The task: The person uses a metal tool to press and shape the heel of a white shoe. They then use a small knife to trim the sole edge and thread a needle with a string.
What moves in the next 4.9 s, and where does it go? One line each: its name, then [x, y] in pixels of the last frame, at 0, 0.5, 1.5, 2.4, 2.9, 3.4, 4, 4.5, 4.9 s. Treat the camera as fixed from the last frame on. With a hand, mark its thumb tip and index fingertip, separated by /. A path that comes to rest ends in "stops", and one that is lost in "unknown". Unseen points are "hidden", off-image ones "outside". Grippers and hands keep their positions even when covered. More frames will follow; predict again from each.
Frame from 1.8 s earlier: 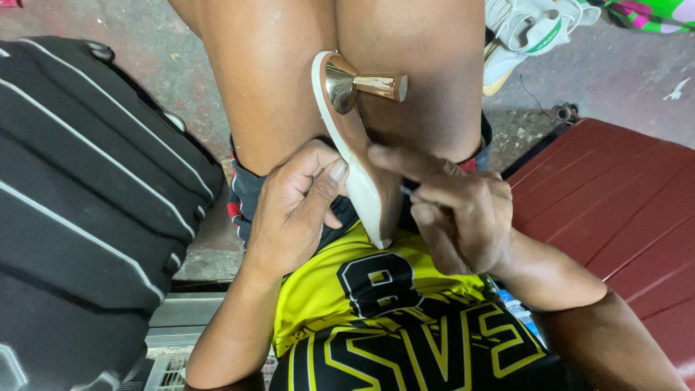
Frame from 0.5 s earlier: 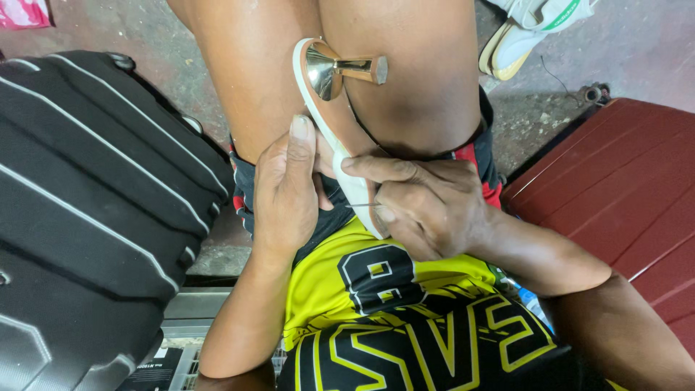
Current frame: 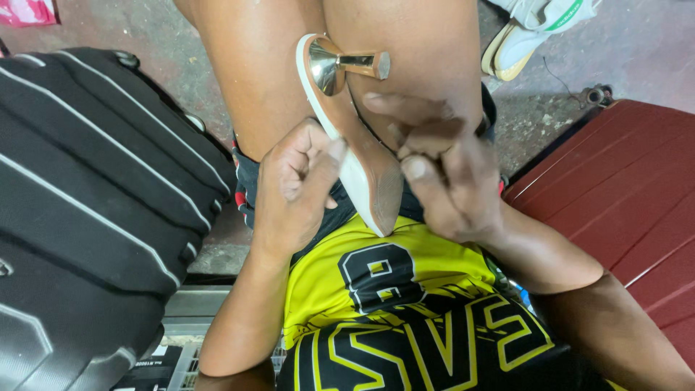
white high-heeled mule with gold heel: [347, 136] [351, 131] [365, 157] [365, 165] [360, 174] [356, 168] [358, 154] [343, 145] [334, 139]
stitching awl with wooden handle: [400, 135] [418, 136] [446, 178] [412, 210] [391, 227] [395, 223] [420, 201] [418, 179] [408, 174]
left hand: [338, 144]/[340, 164] [326, 121]/[351, 143] [366, 192]/[375, 157] [402, 265]/[393, 182] [381, 279]/[384, 183] [394, 270]/[389, 192] [362, 231]/[389, 188] [384, 199]/[377, 174] [378, 190]/[376, 168]
right hand: [408, 154]/[409, 146] [426, 150]/[427, 143] [456, 193]/[444, 178] [430, 217]/[421, 201] [431, 232]/[411, 216] [439, 231]/[412, 211] [458, 223]/[431, 194] [458, 201]/[434, 170] [449, 188]/[423, 168]

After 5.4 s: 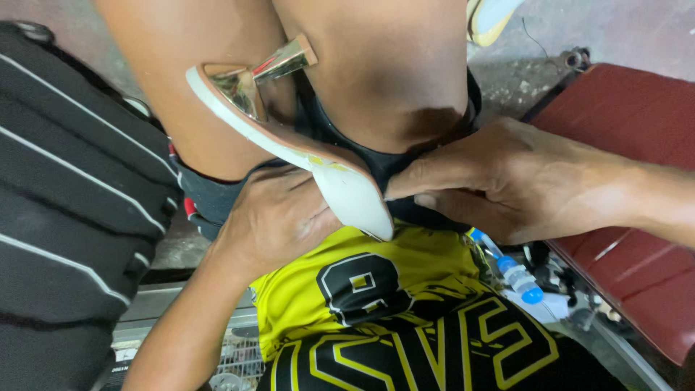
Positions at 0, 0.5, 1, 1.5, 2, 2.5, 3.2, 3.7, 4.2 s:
white high-heeled mule with gold heel: [295, 150] [295, 136] [290, 138] [290, 136] [289, 135] [289, 135] [291, 137] [436, 144] [492, 148]
stitching awl with wooden handle: [389, 198] [383, 185] [378, 189] [380, 189] [376, 190] [371, 192] hidden hidden hidden
left hand: [350, 211]/[350, 183] [341, 194]/[345, 165] [337, 202]/[339, 165] [337, 200]/[341, 165] [336, 204]/[338, 169] [330, 205]/[335, 174] [335, 207]/[340, 182] outside outside
right hand: [434, 206]/[392, 195] [418, 190]/[389, 171] [405, 192]/[383, 179] [404, 194]/[388, 183] [401, 191]/[386, 189] [394, 191]/[383, 181] [399, 179]/[408, 192] [488, 185]/[493, 184] [537, 192]/[540, 187]

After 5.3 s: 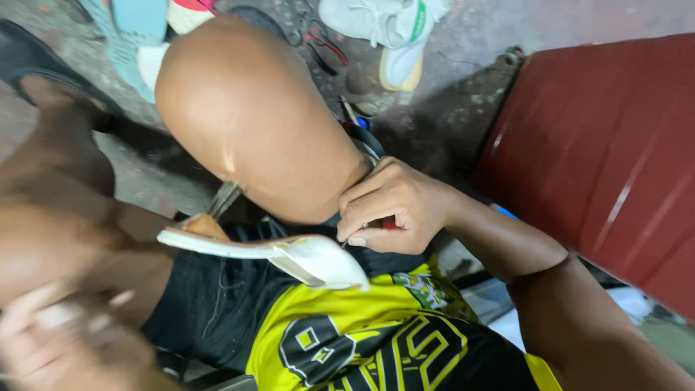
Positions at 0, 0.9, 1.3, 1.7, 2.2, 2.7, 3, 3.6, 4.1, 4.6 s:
white high-heeled mule with gold heel: [274, 253] [341, 196] [343, 196] [340, 203] [313, 205] [149, 352] stops
stitching awl with wooden handle: [375, 227] hidden hidden hidden hidden [252, 260] stops
left hand: [53, 322]/[55, 295] [83, 282]/[86, 271] [83, 240]/[86, 233] [165, 206]/[160, 212] outside outside outside outside outside outside
right hand: [353, 237]/[351, 238] [388, 174]/[387, 171] [389, 159]/[377, 151] [381, 153]/[363, 131] [351, 155]/[369, 163] [92, 301]/[35, 277] outside outside outside outside

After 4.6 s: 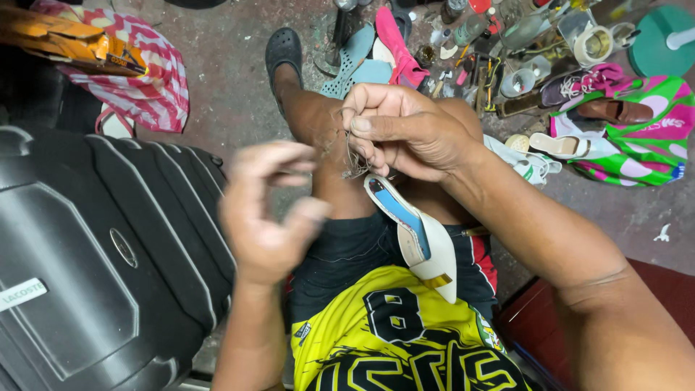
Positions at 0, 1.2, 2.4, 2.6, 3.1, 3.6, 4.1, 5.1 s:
tangled thin thread: [354, 157] [310, 185] [302, 165] [303, 168] [306, 173] [319, 171] stops
left hand: [314, 192]/[290, 151] [299, 185]/[302, 181] [303, 176]/[302, 170] [304, 181]/[301, 175] [305, 180]/[306, 178] [291, 173]/[284, 167] [317, 177]/[313, 173] [304, 181]/[299, 179]
right hand: [363, 122]/[351, 123] [321, 179]/[320, 182] [321, 167]/[317, 158] [327, 164]/[327, 157] [322, 174]/[315, 162] [341, 166]/[341, 162] [333, 170]/[329, 161] [335, 176]/[335, 176]

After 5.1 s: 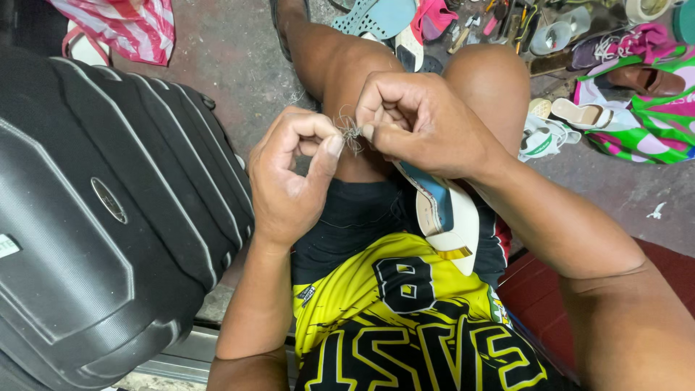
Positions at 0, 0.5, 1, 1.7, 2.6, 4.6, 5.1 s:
tangled thin thread: [351, 131] [346, 127] [341, 130] [351, 134] [323, 124] [302, 100] [391, 94]
left hand: [336, 136]/[329, 133] [321, 131]/[315, 115] [332, 132]/[330, 126] [336, 140]/[335, 147] [321, 128]/[318, 130] [228, 101]/[248, 108] [363, 81]/[351, 108]
right hand: [370, 134]/[371, 134] [358, 123]/[354, 123] [366, 114]/[369, 109] [360, 127]/[367, 123] [362, 135]/[369, 136] [589, 31]/[603, 14] [471, 83]/[469, 75]

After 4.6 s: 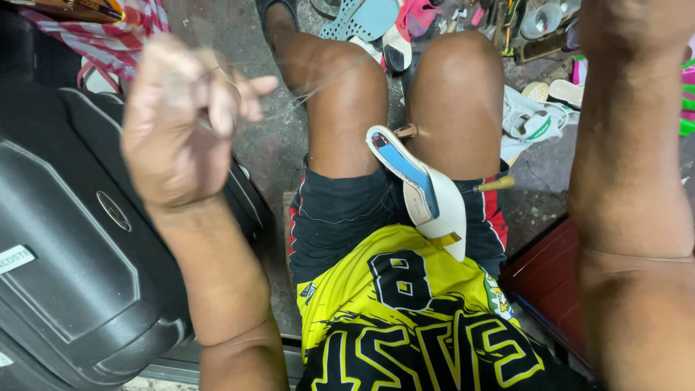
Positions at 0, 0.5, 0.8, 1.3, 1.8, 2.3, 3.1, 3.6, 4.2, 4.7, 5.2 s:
white high-heeled mule with gold heel: [424, 192] [424, 192] [424, 192] [424, 192] [424, 192] [424, 192] [593, 112] [515, 133] hidden hidden hidden
tangled thin thread: [266, 96] [341, 81] [304, 79] [301, 75] [278, 83] [313, 118] [346, 77] outside outside hidden hidden
left hand: [175, 93]/[200, 101] [308, 69]/[307, 97] [145, 62]/[190, 93] [174, 84]/[219, 116] [220, 80]/[242, 92] [297, 126]/[290, 109] [337, 75]/[334, 48] outside outside outside [360, 2]/outside
right hand: [544, 4]/outside [415, 62]/[416, 56] outside outside/[645, 2] [652, 6]/[626, 42] [429, 140]/[442, 88] [593, 96]/[636, 41] [515, 111]/[523, 75] [602, 23]/[611, 5] [465, 16]/[464, 15] outside

